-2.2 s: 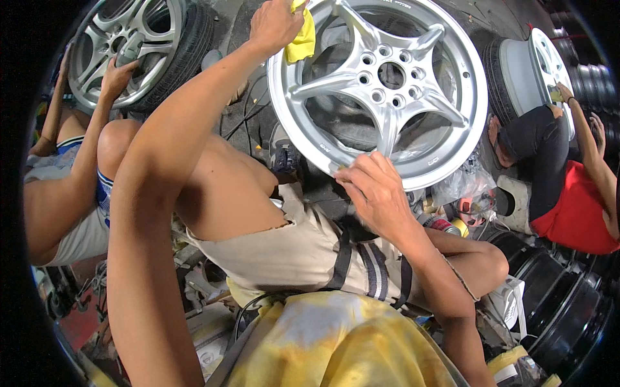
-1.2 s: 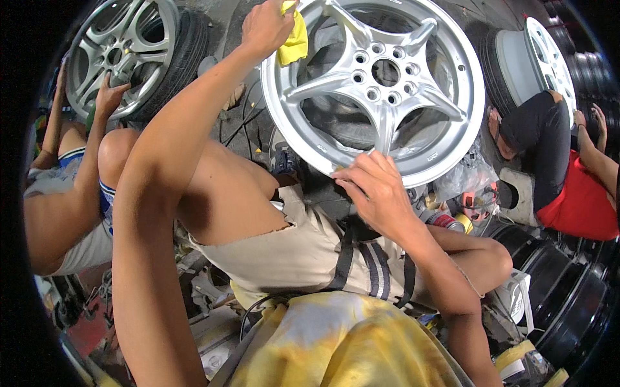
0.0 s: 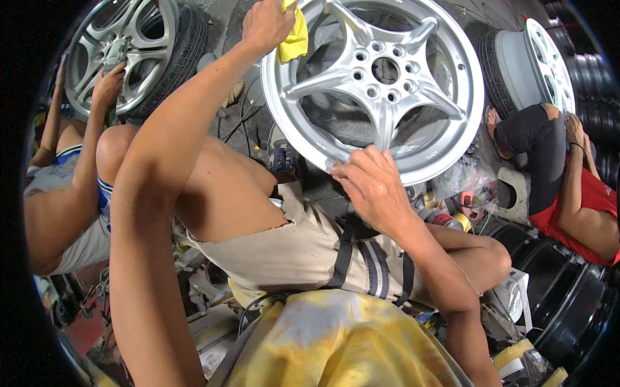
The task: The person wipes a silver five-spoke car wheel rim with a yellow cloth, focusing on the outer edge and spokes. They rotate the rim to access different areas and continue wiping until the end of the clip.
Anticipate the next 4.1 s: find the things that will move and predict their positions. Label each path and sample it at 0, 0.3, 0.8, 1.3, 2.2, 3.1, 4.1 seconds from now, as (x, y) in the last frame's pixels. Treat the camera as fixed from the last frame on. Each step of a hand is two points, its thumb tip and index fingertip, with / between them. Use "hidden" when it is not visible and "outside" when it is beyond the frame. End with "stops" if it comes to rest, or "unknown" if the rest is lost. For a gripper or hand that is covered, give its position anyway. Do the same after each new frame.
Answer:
small dark sandpaper piece: (332, 166) (324, 159) (363, 171) (346, 167) (373, 176) (337, 170) (321, 164)
right hand: (345, 183)/(344, 174) (333, 170)/(333, 164) (353, 174)/(359, 161) (344, 172)/(355, 165) (361, 174)/(368, 168) (346, 180)/(345, 172) (341, 179)/(333, 170)

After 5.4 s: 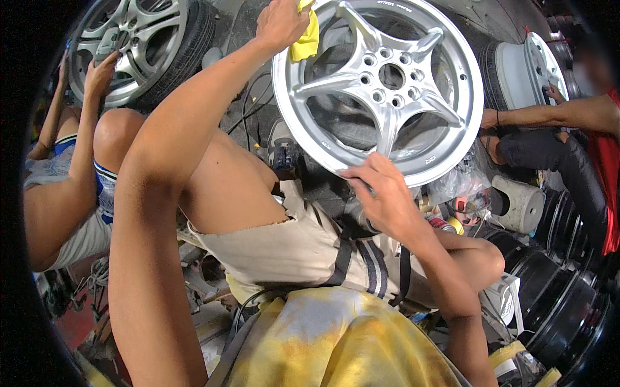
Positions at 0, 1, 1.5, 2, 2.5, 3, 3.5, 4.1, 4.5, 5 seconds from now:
yellow cloth: (306, 38) (306, 36) (304, 40) (299, 39) (316, 134) (346, 162) (340, 215) (248, 103) hidden hidden
small dark sandpaper piece: (344, 173) (350, 175) (343, 174) (413, 121) (428, 133) (432, 140) (417, 154) (398, 141) (361, 182) (343, 171)
left hand: (303, 7)/(301, 2) (301, 8)/outside (303, 9)/(302, 4) (304, 1)/(292, 0) (300, 167)/(315, 133) (320, 205)/(332, 179) (356, 199)/(342, 204) (283, 73)/(263, 80) (301, 44)/(283, 54) (301, 40)/(285, 52)
right hand: (356, 183)/(349, 173) (360, 185)/(354, 175) (357, 183)/(352, 173) (411, 132)/(411, 121) (425, 139)/(432, 128) (427, 139)/(431, 133) (409, 148)/(422, 149) (388, 156)/(399, 146) (372, 198)/(370, 183) (355, 196)/(351, 178)

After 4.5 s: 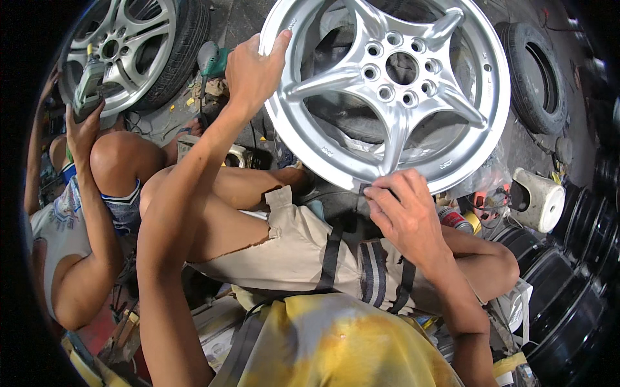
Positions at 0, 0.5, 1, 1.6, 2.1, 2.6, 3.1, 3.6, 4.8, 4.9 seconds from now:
yellow cloth: hidden hidden hidden hidden hidden hidden hidden (264, 48) (260, 141) (258, 145)
small dark sandpaper piece: (366, 190) (346, 178) (334, 169) (345, 175) (331, 170) (349, 177) (328, 165) (475, 168) (503, 160) (512, 137)
left hand: (289, 33)/(274, 46) (288, 29)/(275, 43) (289, 29)/(279, 39) (287, 28)/(276, 36) (288, 30)/(277, 36) (287, 30)/(277, 37) (293, 29)/(280, 38) (292, 79)/(275, 60) (272, 115)/(272, 108) (291, 115)/(286, 114)
right hand: (378, 207)/(375, 192) (359, 205)/(354, 187) (353, 197)/(347, 183) (354, 194)/(349, 183) (348, 193)/(340, 178) (357, 196)/(346, 179) (346, 189)/(339, 176) (469, 170)/(469, 163) (496, 154)/(499, 160) (503, 130)/(510, 135)

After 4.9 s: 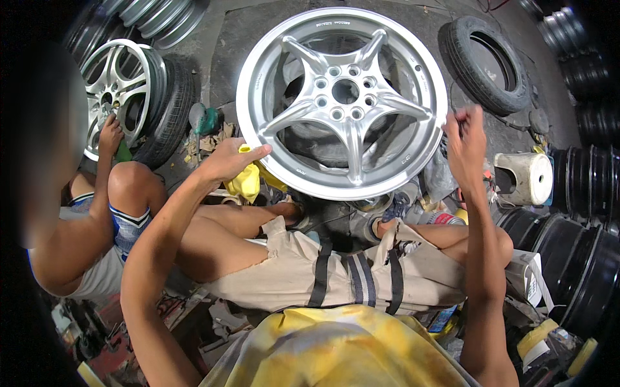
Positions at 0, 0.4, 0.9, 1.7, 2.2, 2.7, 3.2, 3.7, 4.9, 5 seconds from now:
silver car wheel rim: (344, 99) (346, 91) (352, 107) stops
yellow cloth: (247, 179) (245, 151) (254, 65) (260, 61) (260, 61) (260, 59) (252, 71) (273, 202) (258, 80) (261, 80)
small dark sandpaper piece: (458, 118) (419, 88) (379, 173) (297, 190) (296, 189) (288, 179) (297, 190) (305, 191) (266, 160) (275, 169)
left hand: (269, 150)/(267, 152) (265, 118)/(263, 122) (269, 49)/(253, 61) (275, 46)/(260, 53) (273, 46)/(261, 54) (273, 45)/(260, 54) (267, 56)/(255, 65) (292, 177)/(281, 167) (274, 67)/(261, 78) (274, 66)/(262, 78)
right hand: (447, 115)/(456, 118) (406, 83)/(417, 85) (364, 169)/(368, 164) (306, 206)/(300, 185) (305, 203)/(299, 185) (307, 200)/(296, 179) (312, 201)/(301, 182) (319, 206)/(309, 187) (285, 180)/(274, 162) (286, 181)/(275, 162)

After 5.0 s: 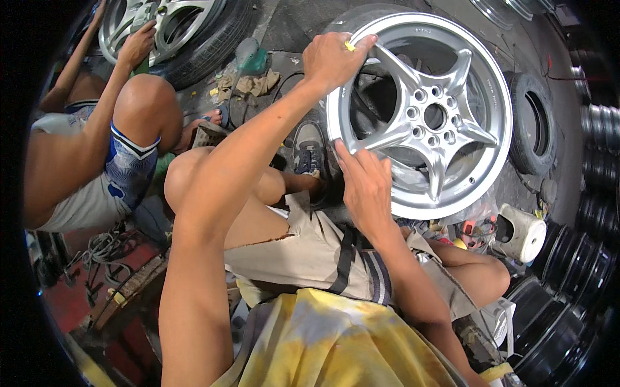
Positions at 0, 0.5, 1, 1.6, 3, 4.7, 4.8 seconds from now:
yellow cloth: (350, 46) (348, 44) (346, 45) (340, 44) (313, 149) (346, 51) (347, 52)
small dark sandpaper piece: (336, 144) (333, 133) (335, 142) (331, 135) (358, 161) (348, 131) (347, 138)
left hand: (376, 41)/(348, 44) (375, 41)/(348, 45) (374, 40)/(346, 46) (374, 39)/(343, 39) (347, 102)/(321, 120) (372, 43)/(345, 50) (373, 43)/(345, 54)
right hand: (342, 161)/(340, 138) (346, 158)/(340, 135) (346, 167)/(341, 141) (341, 161)/(339, 138) (356, 160)/(358, 153) (340, 126)/(352, 137) (340, 131)/(353, 142)

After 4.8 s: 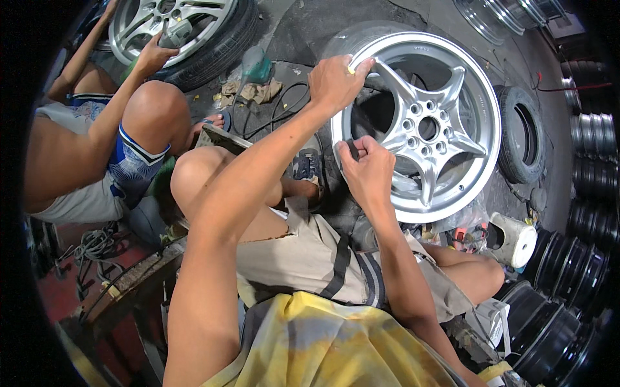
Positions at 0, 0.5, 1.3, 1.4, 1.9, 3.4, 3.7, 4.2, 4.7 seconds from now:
yellow cloth: (351, 70) (351, 70) (350, 70) (351, 70) (334, 61) (306, 112) (352, 65) (346, 65) (344, 65)
small dark sandpaper piece: (350, 149) (350, 150) (349, 149) (349, 141) (382, 137) (387, 140) (346, 167) (375, 164) (342, 158)
left hand: (375, 62)/(348, 71) (373, 63)/(349, 68) (373, 63)/(348, 63) (373, 63)/(349, 63) (359, 45)/(335, 57) (345, 100)/(308, 92) (372, 59)/(348, 65) (366, 59)/(344, 70) (366, 59)/(345, 68)
right hand: (344, 142)/(354, 153) (344, 142)/(355, 151) (343, 142)/(354, 150) (343, 136)/(352, 145) (377, 128)/(376, 138) (383, 150)/(382, 143) (346, 175)/(347, 159) (387, 159)/(370, 156) (344, 177)/(346, 161)

